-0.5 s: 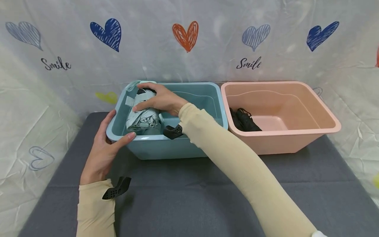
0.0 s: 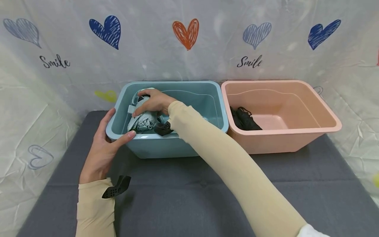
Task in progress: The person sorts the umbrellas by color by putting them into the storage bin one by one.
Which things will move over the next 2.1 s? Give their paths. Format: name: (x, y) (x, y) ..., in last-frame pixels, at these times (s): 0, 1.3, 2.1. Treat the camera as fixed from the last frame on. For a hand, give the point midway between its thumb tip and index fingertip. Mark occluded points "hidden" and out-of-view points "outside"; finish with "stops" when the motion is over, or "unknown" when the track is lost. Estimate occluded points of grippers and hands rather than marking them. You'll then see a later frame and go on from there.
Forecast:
light blue folded umbrella: (144, 117) (162, 125) (162, 125)
right hand: (126, 105) (127, 103) (149, 105)

